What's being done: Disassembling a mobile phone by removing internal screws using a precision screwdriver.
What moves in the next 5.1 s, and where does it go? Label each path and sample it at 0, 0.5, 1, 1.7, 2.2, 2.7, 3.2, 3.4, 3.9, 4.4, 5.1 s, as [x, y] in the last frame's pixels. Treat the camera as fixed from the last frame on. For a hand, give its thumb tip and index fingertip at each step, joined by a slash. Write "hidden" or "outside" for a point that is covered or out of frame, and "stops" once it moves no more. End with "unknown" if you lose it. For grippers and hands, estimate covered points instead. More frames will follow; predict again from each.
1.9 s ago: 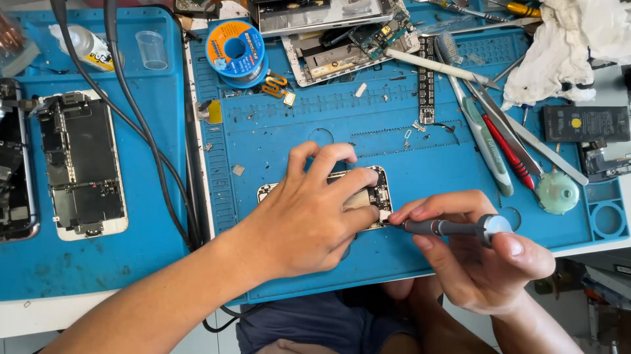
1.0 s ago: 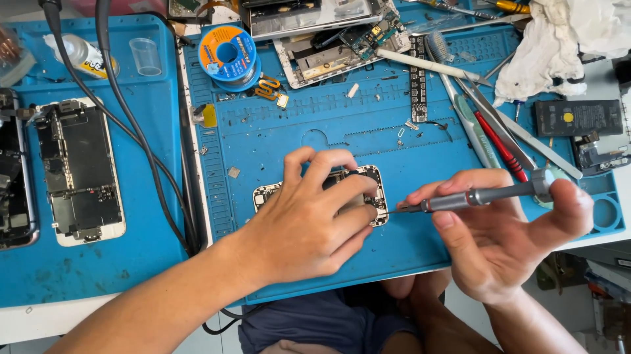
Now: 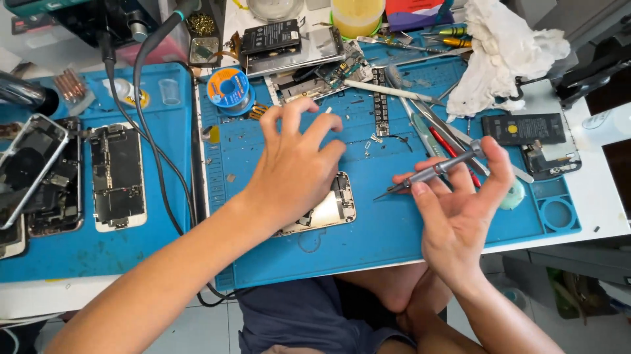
grey precision screwdriver: [434, 171] [432, 174] [432, 173] [431, 174] [424, 171] [461, 188] [432, 208] [432, 210] [421, 207] [416, 204] [424, 204]
left hand: [327, 156]/[329, 159] [328, 131]/[330, 135] [330, 147]/[329, 158] [331, 139]/[338, 145] [319, 189]/[319, 185] [339, 197]/[334, 168] [342, 202]/[344, 167] [342, 204]/[345, 168] [340, 204]/[349, 172] stops
right hand: [419, 183]/[485, 145] [419, 186]/[479, 145] [419, 186]/[477, 145] [418, 187]/[477, 144] [412, 183]/[470, 140] [445, 194]/[552, 184] [418, 219]/[505, 207] [419, 217]/[503, 218] [410, 216]/[479, 214] [405, 214]/[470, 212] [414, 211]/[486, 205]

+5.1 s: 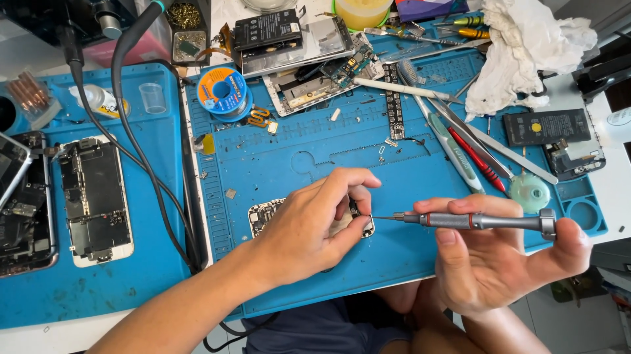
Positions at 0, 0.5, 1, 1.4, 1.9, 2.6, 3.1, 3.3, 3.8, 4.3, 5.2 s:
grey precision screwdriver: [467, 221] [466, 219] [466, 219] [463, 219] [463, 219] [459, 218] [459, 216] [456, 216] [444, 209] [438, 231] [453, 203]
left hand: [361, 221]/[375, 187] [366, 222]/[375, 189] [368, 224]/[376, 189] [367, 223]/[374, 187] [366, 222]/[375, 188] [367, 224]/[374, 190] [368, 223]/[374, 190] [368, 220]/[372, 188] [326, 167]/[338, 161] [304, 166]/[337, 161] [320, 155]/[336, 158]
right hand: [449, 226]/[558, 229] [448, 225]/[554, 222] [445, 225]/[550, 222] [445, 226]/[543, 222] [444, 225]/[545, 224] [440, 227]/[537, 222] [438, 225]/[536, 218] [436, 225]/[533, 223] [425, 220]/[499, 203] [418, 239]/[490, 246] [436, 213]/[520, 201]

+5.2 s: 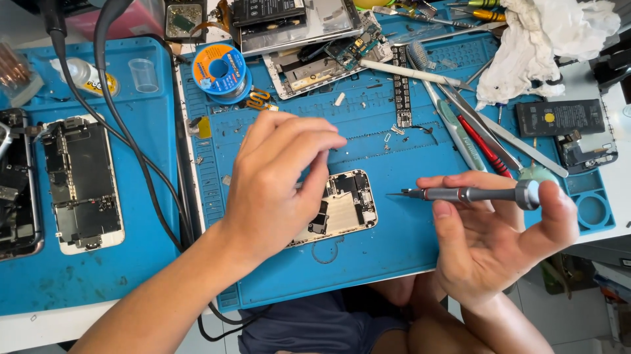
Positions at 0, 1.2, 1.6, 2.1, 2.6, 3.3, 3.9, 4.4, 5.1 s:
grey precision screwdriver: [465, 195] [448, 195] [488, 168] [462, 135] [460, 129] [469, 126] [486, 136] [478, 152] [488, 156]
left hand: [325, 141]/[342, 144] [347, 200]/[340, 212] [364, 190]/[370, 174] [385, 215]/[376, 156] [382, 204]/[366, 146] [372, 154]/[376, 141] [366, 139]/[363, 155] [353, 163]/[345, 171] [354, 143]/[364, 152]
right hand: [445, 205]/[541, 194] [431, 206]/[503, 191] [469, 175]/[564, 163] [445, 146]/[517, 116] [446, 142]/[518, 106] [452, 137]/[532, 104] [463, 144]/[566, 116] [457, 161]/[556, 128] [470, 161]/[551, 143]

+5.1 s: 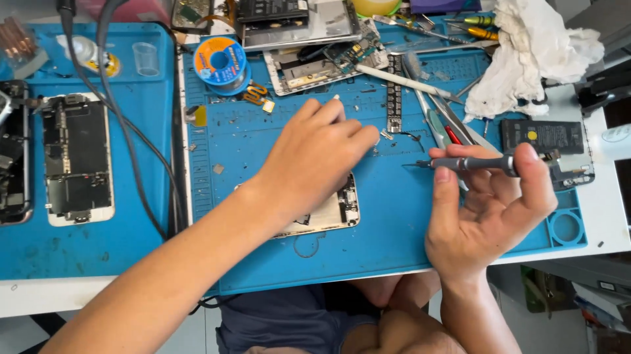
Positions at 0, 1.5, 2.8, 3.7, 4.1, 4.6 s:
grey precision screwdriver: [463, 163] [480, 164] [434, 177] [435, 185] [455, 160] [532, 177]
left hand: [344, 143]/[352, 152] [396, 137]/[385, 146] [297, 175]/[295, 178] [211, 152]/[221, 171] [226, 162]/[220, 179] [256, 165]/[241, 173]
right hand: [448, 167]/[520, 154] [462, 164]/[544, 155] [441, 193]/[483, 175] [446, 190]/[488, 186] [433, 163]/[509, 139] [525, 176]/[615, 198]

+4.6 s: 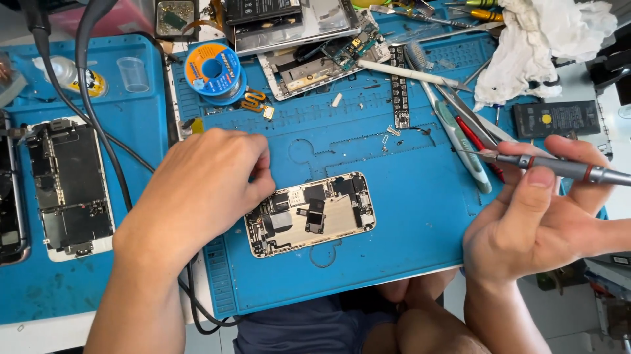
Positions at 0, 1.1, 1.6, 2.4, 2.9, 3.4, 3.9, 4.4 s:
grey precision screwdriver: [557, 167] [397, 74] [374, 94] [437, 148] [458, 161] [455, 160] [449, 154] [446, 152]
tiny dark phone part: hidden hidden hidden hidden [371, 197] [375, 193] [370, 182] [383, 169]
left hand: [261, 178]/[247, 188] [270, 149]/[289, 137] [277, 114]/[294, 112] [372, 201]/[366, 192] [373, 204]/[369, 192] [374, 197]/[368, 193] [364, 180]/[356, 186] [297, 134]/[287, 148]
right hand: [547, 166]/outside [401, 93]/[412, 81] [393, 97]/[394, 93] [375, 189]/[425, 173] [383, 198]/[442, 182] [387, 195]/[440, 183] [383, 184]/[433, 178] [393, 172]/[440, 174]

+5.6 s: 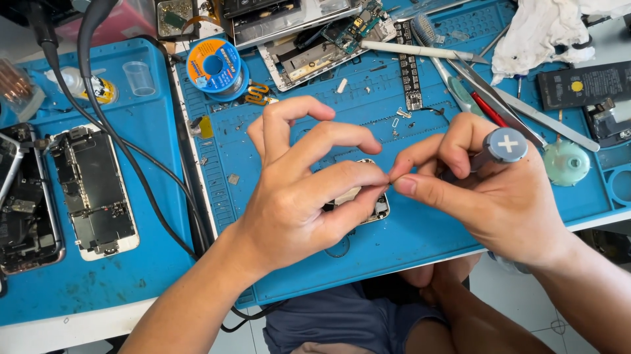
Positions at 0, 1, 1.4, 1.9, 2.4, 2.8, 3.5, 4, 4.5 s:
grey precision screwdriver: [479, 162] [481, 171] [484, 163] [493, 116] [551, 92] [501, 136] [469, 160] [502, 228] [502, 241]
white-handled scalpel: [419, 50] [419, 50] [419, 50] [419, 50] [419, 50] [445, 67] [446, 39] stops
tiny dark phone part: [390, 182] [392, 186] [419, 165] [450, 142] stops
left hand: [385, 174]/[379, 184] [389, 176]/[376, 189] [388, 173]/[382, 182] [322, 127]/[321, 117] [340, 147]/[330, 125] [341, 147]/[332, 124] [356, 150]/[347, 137] [399, 216]/[404, 211] [398, 214]/[402, 214]
right hand: [405, 184]/[464, 177] [404, 191]/[467, 184] [412, 181]/[462, 178] [477, 148]/[488, 129] [508, 120]/[547, 102] [497, 153]/[505, 134] [488, 140]/[492, 152] [421, 220]/[485, 228] [419, 217]/[481, 226]

